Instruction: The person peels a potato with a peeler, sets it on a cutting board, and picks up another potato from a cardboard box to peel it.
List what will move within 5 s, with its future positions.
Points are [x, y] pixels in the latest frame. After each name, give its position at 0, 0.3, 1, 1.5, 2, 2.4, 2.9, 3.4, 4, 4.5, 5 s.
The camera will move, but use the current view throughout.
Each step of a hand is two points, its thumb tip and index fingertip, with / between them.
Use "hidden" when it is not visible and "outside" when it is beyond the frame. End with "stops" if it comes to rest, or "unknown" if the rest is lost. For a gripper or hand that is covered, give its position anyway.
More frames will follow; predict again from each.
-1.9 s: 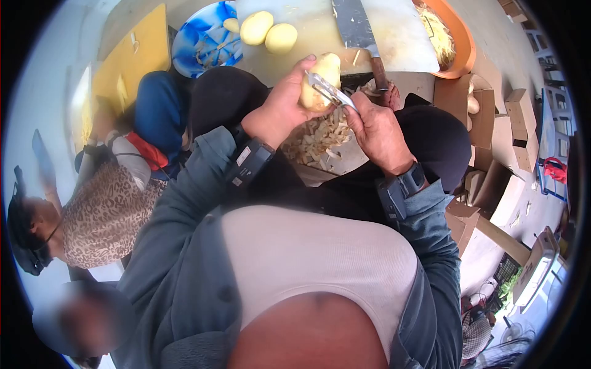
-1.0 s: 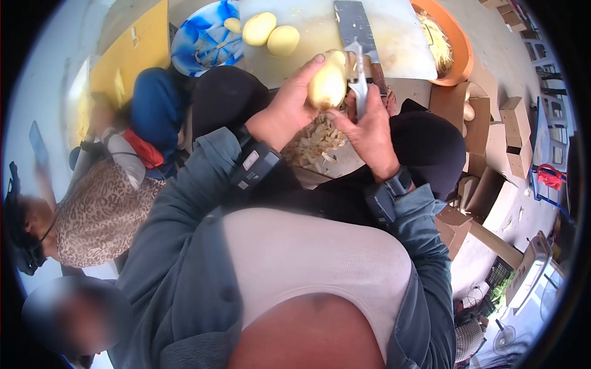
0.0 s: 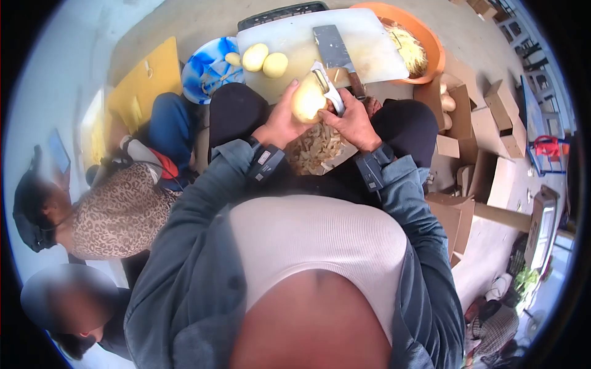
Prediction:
large partly peeled potato: [309, 97] [310, 113] [306, 134] [302, 136] [297, 120] [303, 127] [305, 129] [307, 135] [303, 125] [300, 124] [298, 118]
white vegetable peeler: [329, 89] [335, 93] [329, 108] [323, 119] [305, 146] [327, 111] [329, 111] [324, 115] [310, 133] [307, 130] [308, 136]
left hand: [294, 80]/[318, 86] [294, 100]/[318, 103] [296, 114]/[319, 118] [293, 115]/[314, 118] [284, 105]/[305, 106] [292, 111]/[309, 111] [296, 112]/[312, 112] [301, 116]/[315, 118] [292, 111]/[306, 113] [290, 110]/[303, 113] [284, 106]/[300, 108]
right hand: [321, 113]/[330, 101] [335, 112]/[335, 108] [335, 122]/[341, 122] [330, 133]/[337, 134] [316, 158]/[319, 150] [315, 138]/[328, 125] [336, 123]/[342, 123] [333, 128]/[340, 128] [320, 144]/[328, 142] [317, 142]/[326, 140] [319, 146]/[322, 146]

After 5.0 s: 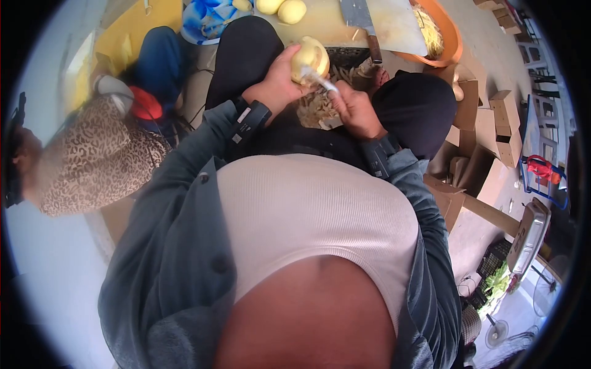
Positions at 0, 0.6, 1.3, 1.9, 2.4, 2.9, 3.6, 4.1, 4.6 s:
large partly peeled potato: [309, 61] [316, 64] [316, 66] [321, 71] [322, 76] [319, 80] [317, 80] [317, 82] [313, 74]
white vegetable peeler: [320, 80] [344, 57] [347, 55] [353, 51] [351, 51] [347, 56] [342, 63] [339, 62] [329, 69]
left hand: [296, 45]/[313, 51] [309, 46]/[321, 49] [305, 45]/[324, 53] [314, 50]/[328, 56] [316, 50]/[335, 63] [315, 53]/[331, 63] [317, 52]/[332, 63] [317, 54]/[330, 65] [307, 50]/[324, 61]
right hand: [331, 93]/[334, 95] [328, 81]/[344, 73] [350, 72]/[357, 75] [360, 67]/[359, 74] [360, 65]/[360, 74] [355, 70]/[357, 79] [350, 76]/[353, 85] [348, 80]/[351, 85] [337, 86]/[341, 85]

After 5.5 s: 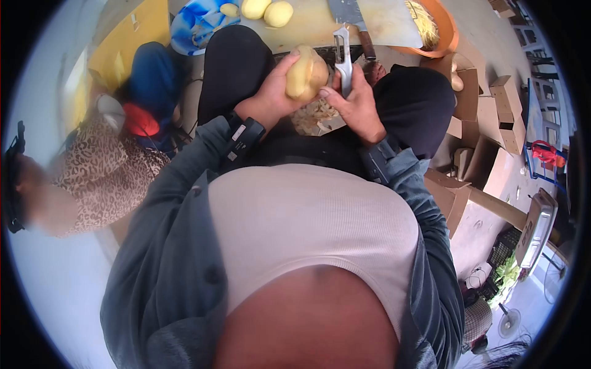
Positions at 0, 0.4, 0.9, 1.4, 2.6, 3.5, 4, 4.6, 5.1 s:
large partly peeled potato: [306, 75] [310, 76] [314, 84] [307, 79] [314, 74] [311, 76] [315, 84] [311, 87] [310, 88]
white vegetable peeler: [344, 60] [347, 61] [336, 60] [322, 77] [340, 60] [352, 56] [342, 59] [342, 62] [341, 65]
left hand: [296, 51]/[315, 59] [300, 54]/[316, 58] [309, 59]/[323, 65] [302, 58]/[318, 61] [309, 56]/[318, 57] [298, 51]/[318, 60] [301, 56]/[323, 65] [303, 63]/[324, 73] [301, 63]/[322, 73]
right hand: [320, 91]/[337, 79] [339, 87]/[350, 76] [346, 76]/[354, 79] [332, 91]/[340, 92] [321, 90]/[339, 76] [355, 73]/[356, 80] [354, 74]/[356, 79] [354, 77]/[356, 82] [352, 81]/[354, 87]

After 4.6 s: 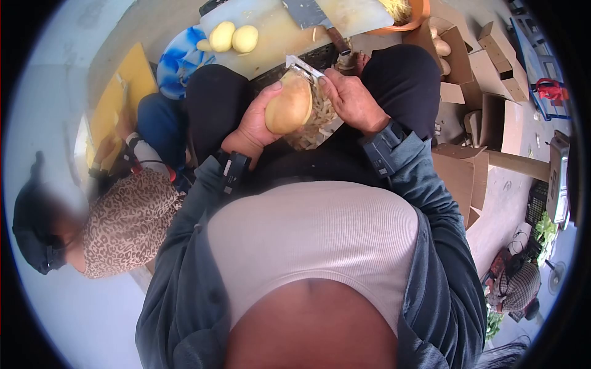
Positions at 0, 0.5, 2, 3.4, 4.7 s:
large partly peeled potato: [289, 102] [289, 104] [286, 96] [280, 82] [277, 81]
white vegetable peeler: [307, 70] [306, 73] [305, 75] [321, 56] [286, 103]
left hand: [273, 83]/[298, 84] [272, 83]/[296, 86] [275, 82]/[295, 80] [266, 71]/[284, 66] [256, 69]/[283, 66]
right hand: [322, 81]/[328, 84] [321, 86]/[326, 90] [317, 90]/[326, 93] [316, 82]/[330, 70] [305, 113]/[302, 106]

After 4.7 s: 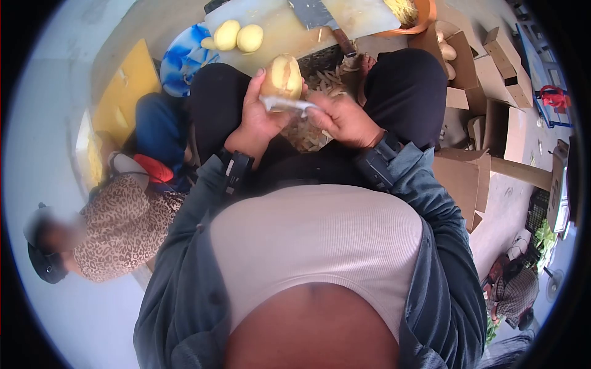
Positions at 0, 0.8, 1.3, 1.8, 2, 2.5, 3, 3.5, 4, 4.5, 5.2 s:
large partly peeled potato: [282, 82] [295, 87] [295, 94] [292, 100] [293, 101] [294, 106] [291, 101] [292, 103] [291, 101] [287, 95] [276, 92]
white vegetable peeler: [290, 105] [331, 57] [316, 65] [310, 75] [310, 75] [310, 80] [313, 78] [309, 81] [305, 85] [290, 104] [283, 117]
left hand: [260, 70]/[288, 67] [276, 75]/[299, 70] [280, 80]/[299, 74] [280, 82]/[296, 79] [279, 79]/[296, 78] [287, 86]/[304, 86] [286, 89]/[299, 82] [286, 87]/[302, 85] [274, 82]/[294, 83] [271, 78]/[289, 81] [257, 76]/[282, 75]
right hand: [309, 116]/[307, 109] [328, 81]/[336, 77] [329, 78]/[335, 80] [322, 89]/[331, 94] [322, 90]/[330, 95] [323, 95]/[331, 99] [326, 93]/[333, 97] [321, 98]/[330, 99] [320, 100]/[329, 101] [308, 115]/[316, 110] [301, 125]/[307, 119]

